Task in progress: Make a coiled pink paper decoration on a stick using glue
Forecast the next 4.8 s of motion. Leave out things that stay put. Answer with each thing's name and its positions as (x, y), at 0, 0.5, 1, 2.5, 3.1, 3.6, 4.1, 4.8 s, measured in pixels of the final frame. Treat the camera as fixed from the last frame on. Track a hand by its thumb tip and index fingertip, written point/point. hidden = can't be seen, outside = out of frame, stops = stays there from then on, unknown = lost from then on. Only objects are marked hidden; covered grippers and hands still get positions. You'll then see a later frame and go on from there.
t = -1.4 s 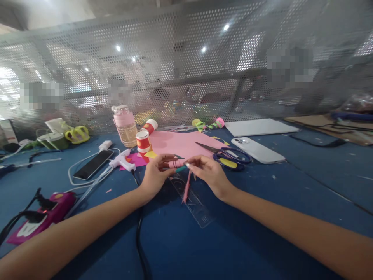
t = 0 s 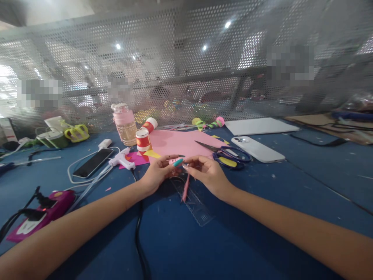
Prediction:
coiled pink paper strip: (177, 162) (178, 160) (182, 158) (176, 180) (176, 188) (172, 175) (176, 204) (189, 274)
white hot glue gun: (121, 159) (121, 159) (121, 159) (121, 159) (121, 159) (121, 159) (121, 159) (126, 131)
left hand: (181, 164)/(180, 157) (182, 171)/(177, 156) (177, 162)/(173, 153) (181, 166)/(177, 167) (186, 170)/(180, 178) (178, 156)/(169, 163) (180, 165)/(173, 176) (215, 224)/(192, 228)
right hand: (185, 168)/(184, 163) (189, 160)/(190, 158) (191, 159)/(192, 157) (194, 171)/(187, 169) (192, 175)/(184, 169) (183, 158)/(182, 153) unknown

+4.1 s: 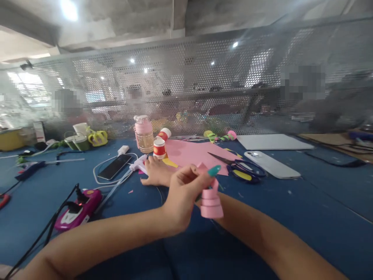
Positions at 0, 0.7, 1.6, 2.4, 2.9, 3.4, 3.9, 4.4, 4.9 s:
coiled pink paper strip: (210, 202) (232, 253) (187, 183) (193, 189) stops
white hot glue gun: (140, 163) (150, 138) (251, 166) (238, 180) stops
left hand: (215, 170)/(204, 180) (253, 214)/(228, 222) (199, 175)/(199, 177) (205, 181)/(207, 185) (208, 182)/(206, 186) (208, 182)/(206, 186) (209, 181)/(203, 185) (207, 181)/(199, 183) (207, 179)/(201, 183)

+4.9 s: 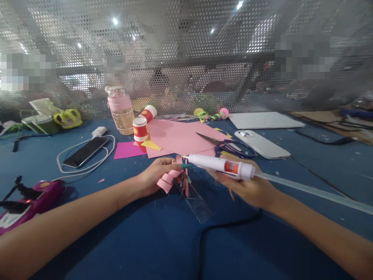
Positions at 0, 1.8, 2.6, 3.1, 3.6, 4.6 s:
coiled pink paper strip: (168, 180) (158, 159) (162, 179) (169, 184) (174, 189) (173, 205)
pink paper stick: (186, 184) (186, 184) (193, 168) (198, 142) (204, 158) (171, 182)
white hot glue gun: (219, 166) (119, 146) stops
left hand: (186, 166)/(179, 171) (173, 141)/(173, 144) (181, 167)/(172, 172) (188, 175)/(181, 180) (193, 177)/(189, 179) (196, 189)/(184, 188)
right hand: (211, 172)/(219, 182) (163, 141)/(165, 140) (198, 166)/(207, 170) (212, 140)/(218, 147) (201, 150)/(205, 157) (193, 186)/(199, 181)

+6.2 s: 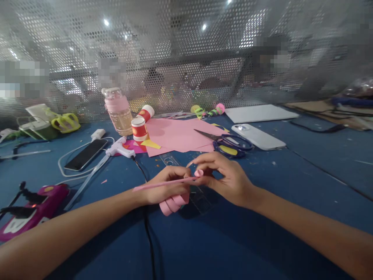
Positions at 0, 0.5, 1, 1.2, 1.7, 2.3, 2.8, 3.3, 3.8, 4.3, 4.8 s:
coiled pink paper strip: (174, 203) (178, 206) (192, 201) (193, 197) (195, 201) stops
left hand: (190, 191)/(183, 188) (195, 193)/(189, 186) (200, 188)/(189, 170) (199, 185)/(188, 170) (197, 184)/(189, 171) (197, 186)/(191, 173) (197, 186)/(192, 173) (197, 186)/(193, 173) (195, 183)/(193, 173) (192, 183)/(193, 176) (195, 185)/(192, 169)
right hand: (194, 178)/(193, 168) (197, 178)/(197, 175) (198, 173)/(196, 161) (199, 173)/(197, 163) (199, 173)/(197, 162) (201, 175)/(196, 158) (200, 174)/(195, 158) (199, 174)/(195, 159) (200, 174)/(196, 158) (199, 174)/(195, 160) (201, 173)/(198, 160)

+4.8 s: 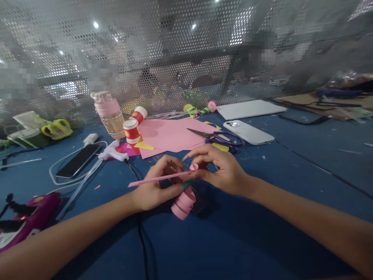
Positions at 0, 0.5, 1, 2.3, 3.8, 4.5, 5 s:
coiled pink paper strip: (184, 204) (188, 171) (180, 148) (183, 156) (169, 175) (171, 175) (173, 179)
pink paper stick: (163, 178) (184, 160) (184, 150) (191, 170) (184, 190) stops
left hand: (186, 186)/(182, 170) (165, 155)/(167, 172) (171, 155)/(167, 166) (170, 169)/(172, 174) (174, 163)/(170, 170) (170, 160)/(170, 170) (175, 163)/(170, 169)
right hand: (190, 174)/(188, 160) (200, 157)/(196, 151) (203, 144)/(200, 140) (181, 162)/(181, 167) (173, 186)/(177, 184) stops

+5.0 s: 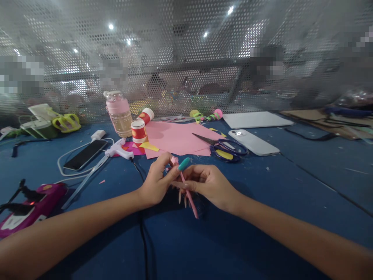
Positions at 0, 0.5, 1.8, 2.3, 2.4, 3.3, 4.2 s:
left hand: (180, 164)/(175, 170) (178, 162)/(176, 170) (179, 164)/(174, 172) (179, 166)/(175, 172) (179, 165)/(175, 171) (180, 166)/(174, 152) (156, 146)/(159, 153)

